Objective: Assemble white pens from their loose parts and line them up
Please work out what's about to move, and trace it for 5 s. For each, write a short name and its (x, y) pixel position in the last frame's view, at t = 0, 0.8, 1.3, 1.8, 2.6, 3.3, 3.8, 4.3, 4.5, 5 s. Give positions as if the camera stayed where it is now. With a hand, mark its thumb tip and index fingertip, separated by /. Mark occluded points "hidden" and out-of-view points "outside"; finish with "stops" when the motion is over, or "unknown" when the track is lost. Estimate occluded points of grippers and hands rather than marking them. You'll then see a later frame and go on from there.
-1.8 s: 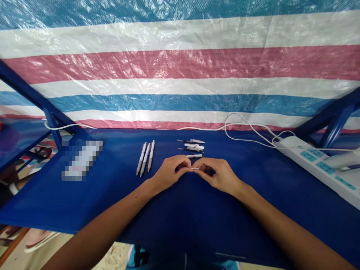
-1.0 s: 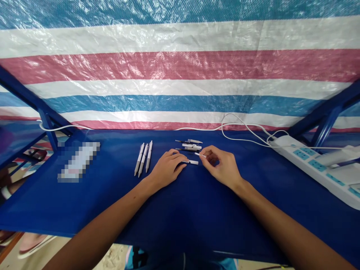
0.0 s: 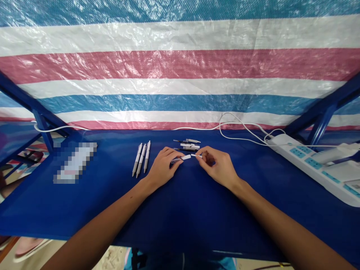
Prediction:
white pen barrel: (184, 157) (185, 160) (185, 160) (181, 155) (183, 161) (184, 163) (184, 163) (184, 162) (187, 167) (185, 175)
thin dark ink refill: (183, 149) (183, 149) (183, 149) (183, 149) (183, 149) (186, 151) (189, 157) stops
left hand: (182, 159)/(185, 159) (182, 161)/(186, 160) (182, 161)/(186, 160) (178, 156)/(182, 155) (180, 161)/(184, 162) (180, 163)/(184, 163) (180, 163)/(184, 163) (181, 163)/(184, 163) (184, 167)/(187, 168) (181, 177)/(184, 179)
right hand: (198, 157)/(196, 158) (194, 161)/(191, 162) (195, 160)/(192, 160) (200, 155)/(196, 152) (196, 158)/(190, 151) (198, 157)/(193, 153) (197, 158)/(194, 156) (197, 159)/(195, 161) stops

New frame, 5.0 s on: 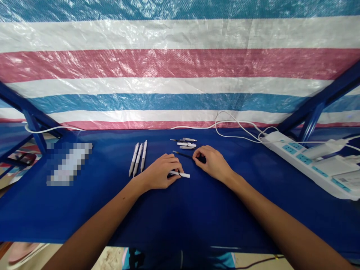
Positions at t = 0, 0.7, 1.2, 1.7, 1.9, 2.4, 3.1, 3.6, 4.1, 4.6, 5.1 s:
white pen barrel: (182, 174) (182, 170) (181, 176) (175, 159) (172, 153) (169, 150) (177, 159) (177, 159) (176, 156) (175, 154) (176, 156)
thin dark ink refill: (183, 154) (186, 149) (185, 152) (189, 149) (189, 150) (187, 151) (186, 157) (185, 157) (184, 150) stops
left hand: (178, 175)/(181, 177) (181, 173)/(183, 174) (177, 178)/(180, 180) (174, 161)/(175, 163) (170, 154)/(173, 156) (166, 150)/(170, 152) (176, 158)/(178, 160) (175, 157)/(177, 161) (175, 154)/(177, 159) (174, 154)/(176, 158) (176, 156)/(177, 158)
right hand: (195, 158)/(194, 160) (197, 154)/(196, 157) (197, 155)/(196, 158) (201, 150)/(200, 153) (199, 151)/(200, 154) (197, 154)/(199, 157) (194, 154)/(193, 157) (193, 155)/(192, 158) (195, 152)/(190, 149) (185, 163)/(181, 151) (189, 160)/(182, 155)

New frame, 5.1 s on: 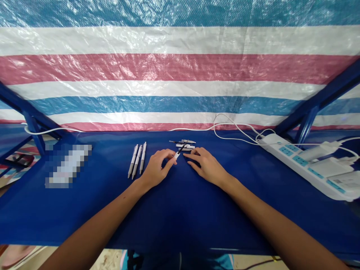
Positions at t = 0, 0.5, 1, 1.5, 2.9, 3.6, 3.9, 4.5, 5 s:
thin dark ink refill: (181, 149) (183, 153) (182, 154) (183, 154) (184, 155) (185, 157) (184, 156) (178, 148) (180, 148)
grey pen grip section: (187, 150) (187, 150) (187, 150) (187, 150) (187, 150) (187, 150) (187, 150) (187, 150) (185, 158)
right hand: (188, 161)/(181, 156) (190, 160)/(188, 163) (195, 152)/(194, 154) (199, 147)/(200, 148) (194, 149)/(195, 153) (192, 153)/(195, 155) (194, 152)/(195, 152) (187, 163)/(183, 149) (188, 163)/(181, 159)

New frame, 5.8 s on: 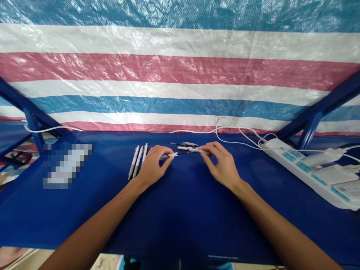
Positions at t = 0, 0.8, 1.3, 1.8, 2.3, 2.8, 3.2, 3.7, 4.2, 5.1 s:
white pen barrel: (171, 155) (171, 154) (171, 155) (172, 156) (173, 158) (178, 163) (178, 164) (179, 164) (176, 160) (177, 161)
grey pen grip section: (199, 151) (203, 152) (202, 153) (200, 154) (197, 158) (192, 163) (192, 164) (192, 165) (192, 160) (192, 161)
left hand: (172, 155)/(173, 157) (172, 155)/(173, 156) (173, 155)/(173, 156) (173, 156)/(174, 157) (174, 158)/(175, 159) (178, 163)/(180, 164) (178, 164)/(180, 165) (178, 164)/(180, 165) (176, 161)/(177, 162) (176, 161)/(178, 162)
right hand: (202, 152)/(196, 149) (203, 153)/(195, 150) (202, 153)/(195, 151) (200, 155)/(193, 153) (196, 158)/(190, 157) (191, 165)/(184, 162) (191, 166)/(184, 163) (190, 165)/(185, 162) (192, 164)/(190, 160) (192, 163)/(191, 163)

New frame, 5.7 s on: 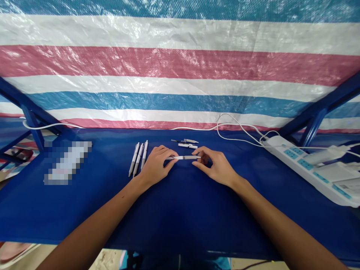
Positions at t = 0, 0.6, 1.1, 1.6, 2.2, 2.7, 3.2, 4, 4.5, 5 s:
right hand: (191, 161)/(191, 158) (193, 158)/(193, 162) (191, 163)/(191, 160) (191, 165)/(191, 160) (191, 163)/(192, 162) (192, 162)/(192, 165) (192, 162)/(191, 164) (190, 164)/(190, 164) (190, 166)/(190, 164) (191, 163)/(192, 167)

